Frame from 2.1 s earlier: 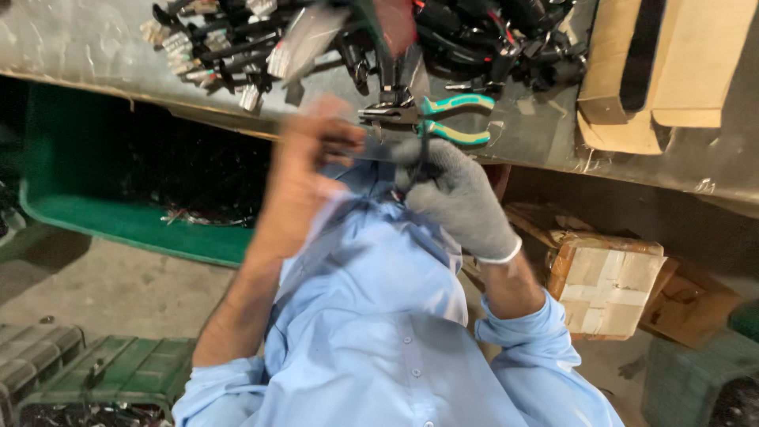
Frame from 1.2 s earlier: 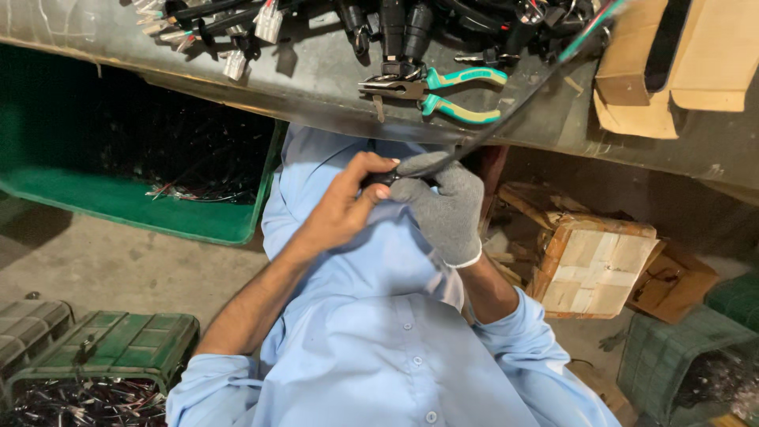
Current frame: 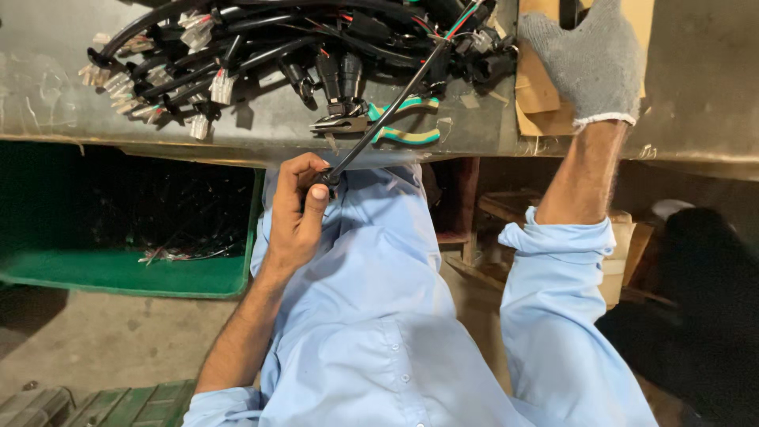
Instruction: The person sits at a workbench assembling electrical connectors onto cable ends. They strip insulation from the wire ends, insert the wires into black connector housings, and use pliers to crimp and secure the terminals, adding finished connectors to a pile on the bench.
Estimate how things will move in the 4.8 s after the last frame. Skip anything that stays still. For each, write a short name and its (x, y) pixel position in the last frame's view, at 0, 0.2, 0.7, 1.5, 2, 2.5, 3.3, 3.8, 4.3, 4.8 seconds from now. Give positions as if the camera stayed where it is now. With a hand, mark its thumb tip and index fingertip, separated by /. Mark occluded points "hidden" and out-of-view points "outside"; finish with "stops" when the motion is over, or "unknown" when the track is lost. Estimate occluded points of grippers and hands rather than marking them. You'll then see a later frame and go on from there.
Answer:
green and yellow pliers: (375, 122) (375, 122) (375, 122) (442, 173) (407, 186) (376, 203) (382, 221) (375, 217) (365, 210) (368, 210)
black cable with connector housing: (391, 109) (393, 103) (390, 107) (385, 114) (415, 137) (423, 146) (403, 133) (402, 133) (394, 127) (399, 133)
left hand: (323, 186)/(321, 167) (316, 186)/(314, 167) (313, 187)/(311, 168) (342, 199)/(312, 159) (349, 222)/(347, 194) (359, 236)/(345, 208) (357, 213)/(335, 188) (346, 203)/(335, 179) (338, 195)/(324, 170) (345, 206)/(328, 176)
right hand: (532, 25)/(583, 11) (617, 18)/outside (610, 29)/(599, 3) (400, 168)/(419, 151) (381, 183)/(373, 185) (371, 211)/(364, 185) (364, 229)/(376, 210) (352, 221)/(366, 207) (347, 220)/(357, 198) (346, 213)/(358, 196)

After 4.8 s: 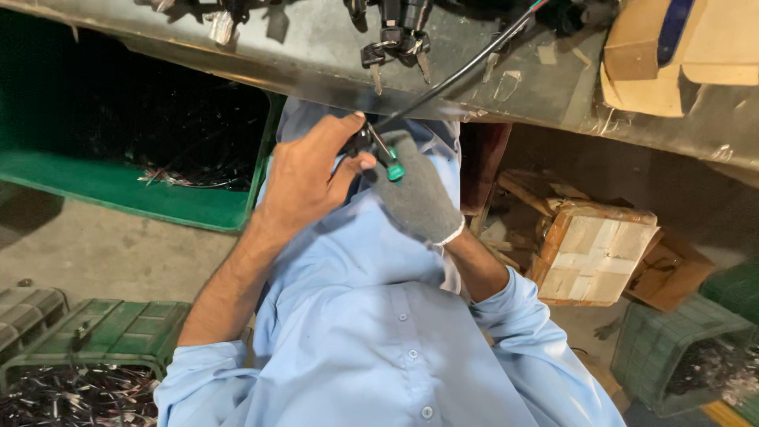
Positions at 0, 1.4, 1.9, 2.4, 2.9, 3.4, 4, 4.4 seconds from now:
green and yellow pliers: (393, 167) (429, 69) (415, 50) (439, 44) (447, 40) stops
black cable with connector housing: hidden hidden hidden hidden (292, 114) (360, 158) (463, 127) (487, 155)
left hand: (371, 159)/(358, 121) outside outside outside (348, 125)/(337, 81) (343, 145)/(317, 135) (361, 158)/(359, 141) (368, 162)/(371, 147)
right hand: (368, 167)/(383, 149) (395, 83)/(426, 26) (382, 65)/(415, 14) (395, 49)/outside (427, 144)/(425, 130) (373, 178)/(370, 146) (379, 157)/(379, 142) (380, 170)/(389, 140)

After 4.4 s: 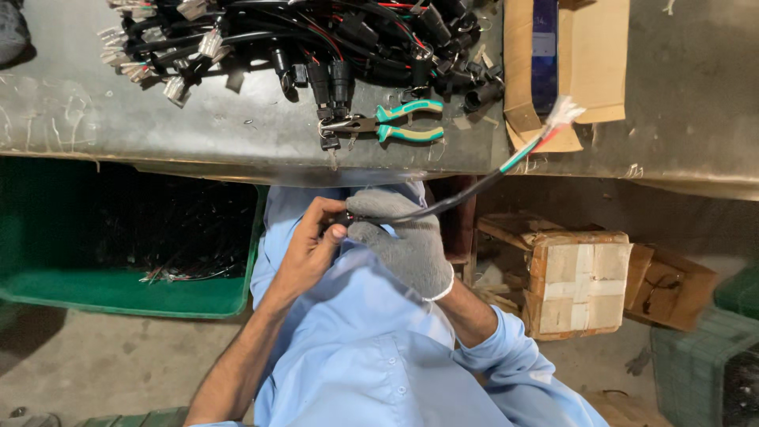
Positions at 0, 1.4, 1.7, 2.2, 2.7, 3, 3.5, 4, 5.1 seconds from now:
green and yellow pliers: (383, 123) (383, 123) (383, 123) (403, 182) (368, 222) (370, 220) (374, 222) (377, 239) (362, 226)
black cable with connector housing: (445, 204) (423, 162) (424, 153) (403, 139) (410, 165) (409, 165) (409, 164) (405, 162) (402, 157)
left hand: (345, 227)/(347, 214) (366, 230)/(364, 210) (364, 228)/(365, 211) (336, 209)/(335, 187) (354, 249)/(338, 217) (354, 252)/(340, 223) (350, 252)/(346, 229) (348, 234)/(327, 209) (348, 222)/(327, 189)
right hand: (353, 231)/(356, 205) (364, 225)/(369, 207) (368, 214)/(373, 207) (396, 170)/(406, 153) (348, 237)/(355, 198) (364, 227)/(358, 206) (363, 230)/(363, 211) (361, 248)/(373, 231) (343, 233)/(347, 214)

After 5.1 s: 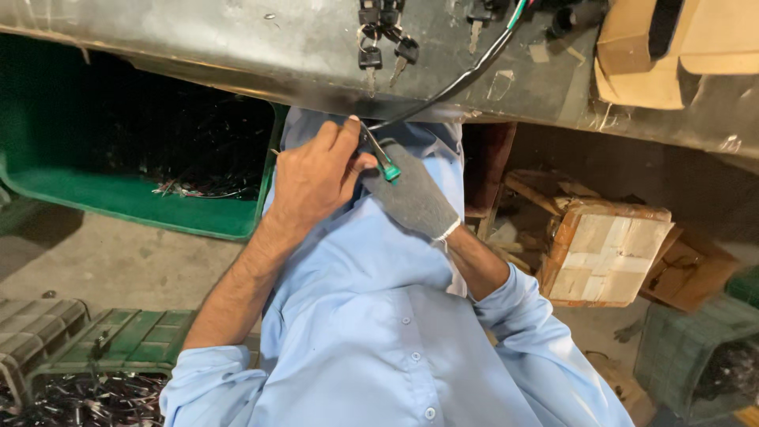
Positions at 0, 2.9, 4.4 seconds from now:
green and yellow pliers: (388, 167) (459, 45) (459, 45)
right hand: (367, 173)/(373, 152) outside (401, 199)/(398, 155)

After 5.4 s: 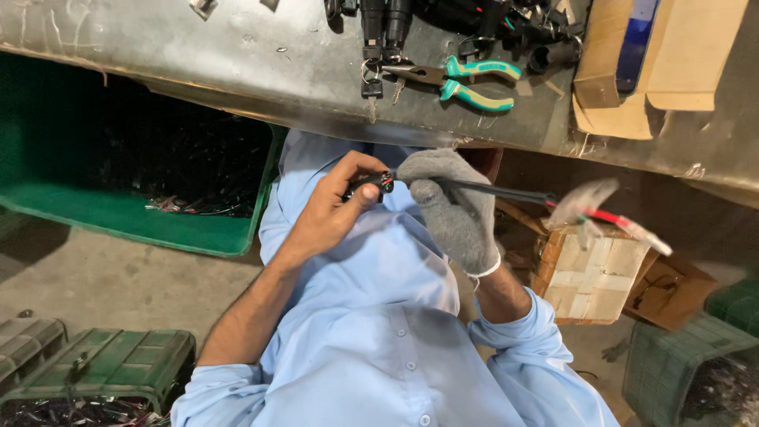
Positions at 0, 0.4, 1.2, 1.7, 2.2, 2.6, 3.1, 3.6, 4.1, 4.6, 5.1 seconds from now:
green and yellow pliers: (452, 79) (452, 79) (452, 79) (452, 79) (452, 79) (452, 79) (452, 79) (452, 79) (450, 183) (421, 183) (418, 185)
black cable with connector housing: (498, 191) (525, 162) (522, 189) (533, 220) (537, 191) (527, 157) (471, 136) (429, 100) (464, 120) (463, 121) (470, 134)
left hand: (379, 191)/(382, 174) (360, 183)/(374, 166) (382, 186)/(380, 166) (376, 177)/(373, 162) (380, 198)/(395, 169) (392, 201)/(401, 184) (381, 202)/(383, 179) (352, 163)/(359, 145) (386, 208)/(372, 168) (386, 200)/(375, 169) (387, 208)/(382, 183)
right hand: (416, 180)/(412, 169) (430, 170)/(417, 167) (406, 177)/(406, 159) (414, 184)/(415, 169) (410, 187)/(416, 165) (402, 197)/(407, 182) (390, 198)/(404, 171) (405, 156)/(460, 102) (425, 181)/(422, 160) (401, 183)/(402, 169) (405, 197)/(409, 168)

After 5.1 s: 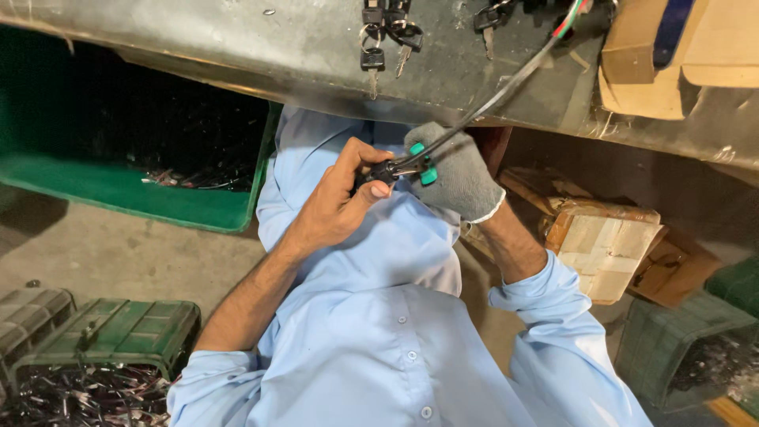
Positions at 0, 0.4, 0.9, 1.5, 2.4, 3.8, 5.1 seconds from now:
green and yellow pliers: (422, 165) (415, 183) (409, 184) (399, 173) (412, 176) (427, 180) (463, 59)
black cable with connector housing: (480, 109) (461, 94) (454, 97) (454, 109) (472, 108) (475, 100) hidden
left hand: (389, 189)/(384, 162) (385, 169)/(366, 138) (383, 167)/(368, 135) (384, 167)/(367, 126) (395, 177)/(381, 143) (400, 181)/(380, 142) unknown
right hand: (409, 176)/(413, 145) (393, 189)/(412, 171) (389, 190)/(407, 172) (373, 179)/(392, 165) (390, 179)/(390, 161) (404, 189)/(412, 157) (478, 82)/(525, 46)

